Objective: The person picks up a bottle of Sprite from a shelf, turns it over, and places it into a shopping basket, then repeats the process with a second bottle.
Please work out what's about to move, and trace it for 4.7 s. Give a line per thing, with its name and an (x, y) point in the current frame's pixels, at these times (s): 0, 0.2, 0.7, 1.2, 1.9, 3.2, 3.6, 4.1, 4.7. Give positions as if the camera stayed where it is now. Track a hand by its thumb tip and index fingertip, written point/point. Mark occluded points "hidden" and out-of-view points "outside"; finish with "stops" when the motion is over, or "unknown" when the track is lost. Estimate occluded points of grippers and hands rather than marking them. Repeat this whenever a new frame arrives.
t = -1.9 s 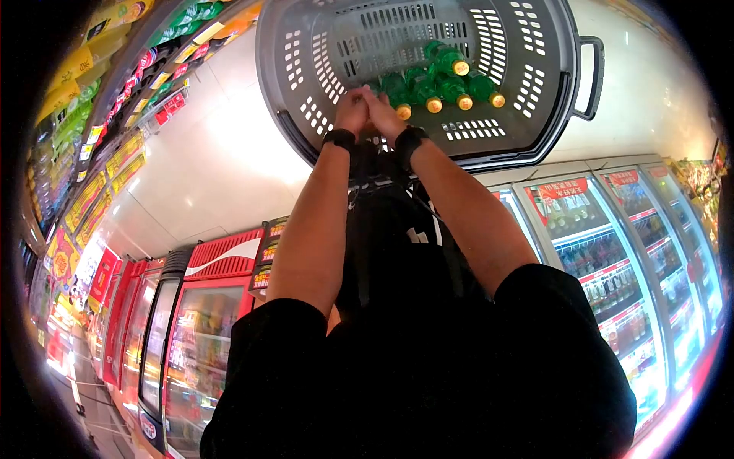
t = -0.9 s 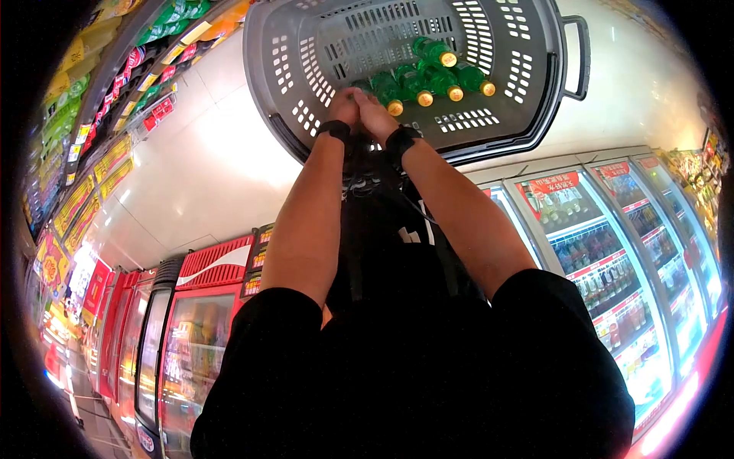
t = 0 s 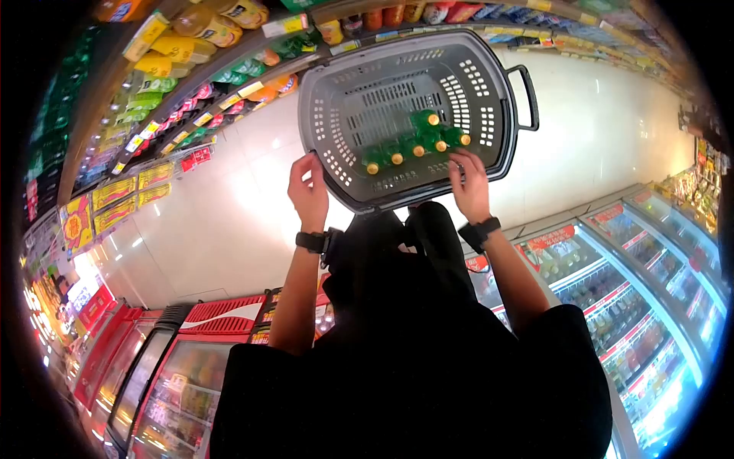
left hand: (316, 162)/(313, 155) (331, 183)/(323, 179) (332, 177)/(323, 171) (322, 192)/(324, 188) (341, 188)/(336, 181) (339, 197)/(335, 191) (338, 195)/(334, 189) (311, 235)/(311, 226) (199, 324)/(198, 311)
right hand: (452, 165)/(454, 156) (468, 178)/(479, 160) (456, 184)/(472, 164) (454, 185)/(469, 164) (456, 194)/(475, 165) (449, 201)/(473, 172) (449, 199)/(472, 170) (455, 196)/(473, 173) (277, 272)/(280, 265)

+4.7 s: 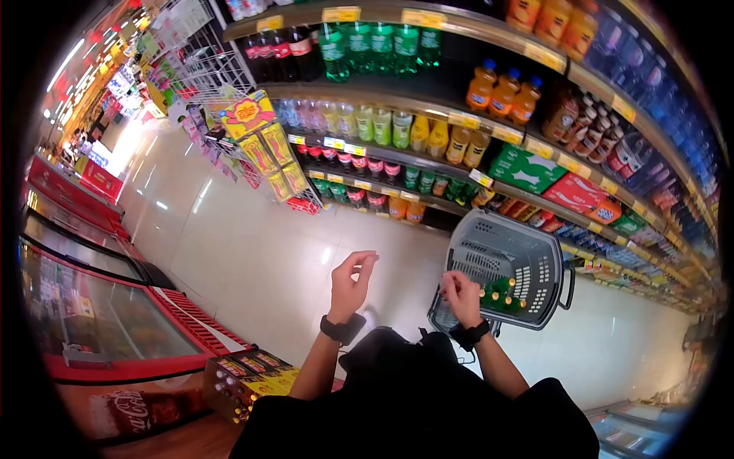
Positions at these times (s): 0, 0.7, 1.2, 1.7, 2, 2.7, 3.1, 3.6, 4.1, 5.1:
left hand: (371, 260)/(374, 254) (344, 237)/(352, 234) (361, 186)/(366, 185) (373, 144)/(376, 144) (373, 118)/(377, 117) (350, 87)/(358, 82) (358, 88)/(367, 84) (389, 68)/(390, 57) (394, 63)/(392, 55) (398, 76)/(394, 61)
right hand: (447, 278)/(444, 279) (359, 264)/(360, 264) (369, 211)/(369, 211) (380, 162)/(378, 164) (375, 137)/(374, 141) (361, 106)/(369, 94) (376, 103)/(383, 94) (399, 70)/(417, 56) (399, 67)/(420, 55) (397, 64)/(418, 57)

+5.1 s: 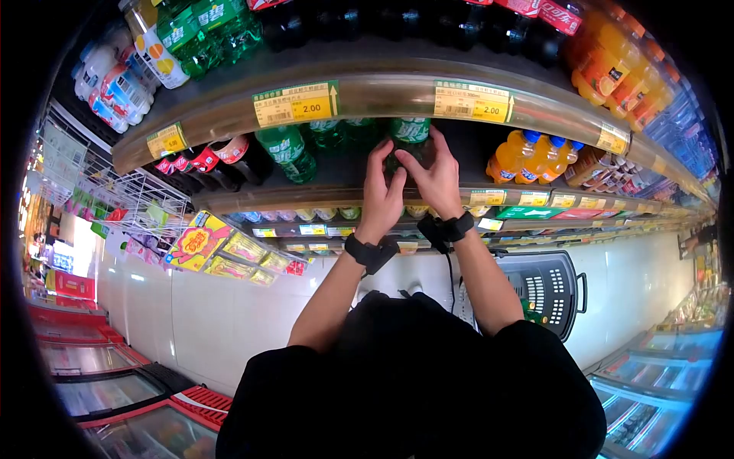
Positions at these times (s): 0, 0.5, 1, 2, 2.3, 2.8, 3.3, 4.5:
green Sprite bottle with yellow cap: (409, 140) (414, 156) (433, 219) (536, 383) (550, 394) (580, 377) (588, 362) (585, 433)
left hand: (402, 169)/(389, 142) (414, 201)/(395, 164) (413, 267)/(412, 236) (498, 415)/(514, 370) (513, 425)/(533, 379) (547, 403)/(571, 358) (553, 374)/(578, 344) (564, 433)/(581, 417)
right hand: (399, 154)/(424, 127) (409, 187)/(431, 159) (425, 261)/(439, 234) (520, 412)/(507, 378) (534, 420)/(519, 386) (560, 404)/(564, 364) (571, 385)/(578, 358) (563, 446)/(582, 435)

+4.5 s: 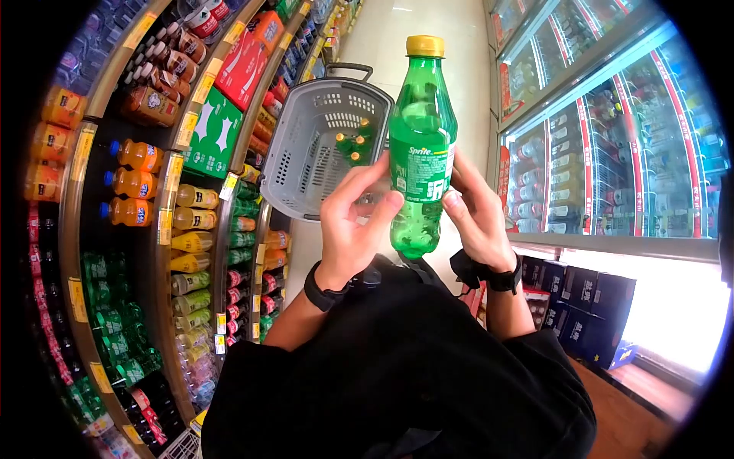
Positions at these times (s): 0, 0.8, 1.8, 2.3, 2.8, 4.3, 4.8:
green Sprite bottle with yellow cap: (421, 149) (460, 127) (323, 93) (315, 83) (358, 69) (347, 212) (359, 199)
left hand: (398, 197)/(385, 153) (456, 173)/(428, 136) (319, 135)/(298, 111) (325, 122)/(292, 108) (388, 104)/(342, 97) (398, 242)/(347, 248) (406, 233)/(356, 236)
right hand: (443, 193)/(449, 142) (489, 168)/(481, 121) (352, 118)/(346, 80) (355, 99)/(335, 71) (406, 78)/(369, 54) (415, 236)/(349, 190) (423, 228)/(363, 177)

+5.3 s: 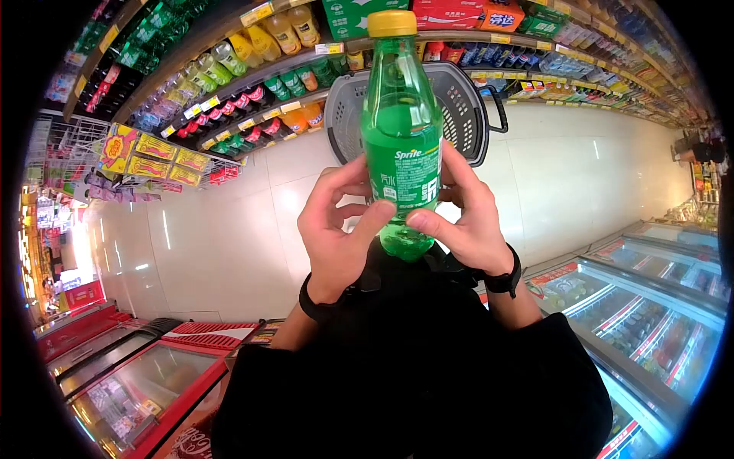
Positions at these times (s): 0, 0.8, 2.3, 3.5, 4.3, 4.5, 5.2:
green Sprite bottle with yellow cap: (403, 140) (488, 126) (403, 81) (400, 69) (402, 104) (403, 111) (401, 122)
left hand: (391, 206)/(363, 156) (480, 181)/(456, 139) (385, 99)/(383, 86) (385, 67)/(387, 70) (390, 95)/(392, 97) (391, 101)/(395, 105) (393, 118)/(395, 122)
right hand: (405, 221)/(428, 136) (507, 190)/(502, 121) (412, 94)/(416, 79) (414, 75)/(414, 58) (408, 107)/(411, 103) (407, 115)/(412, 112) (396, 109)/(399, 125)

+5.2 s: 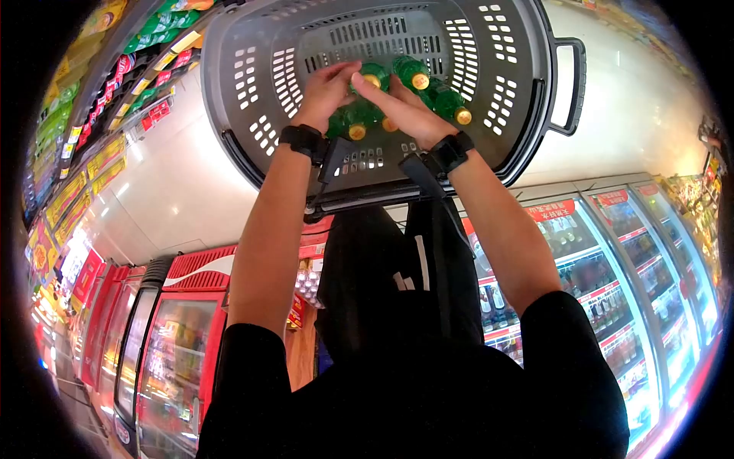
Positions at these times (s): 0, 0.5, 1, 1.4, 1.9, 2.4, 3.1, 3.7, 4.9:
left hand: (355, 65)/(360, 64) (358, 66)/(360, 67) (365, 70)/(369, 66) (370, 70)/(374, 68) (374, 67)/(376, 66) (376, 67)/(378, 67) (376, 73)/(374, 67) (378, 73)/(374, 68) (370, 67)/(369, 65)
right hand: (355, 82)/(368, 78) (350, 87)/(377, 73) (360, 86)/(392, 77) (362, 88)/(396, 76) (369, 84)/(387, 71) (379, 88)/(384, 76) (381, 96)/(384, 78) (379, 94)/(382, 78) (382, 274)/(377, 231)

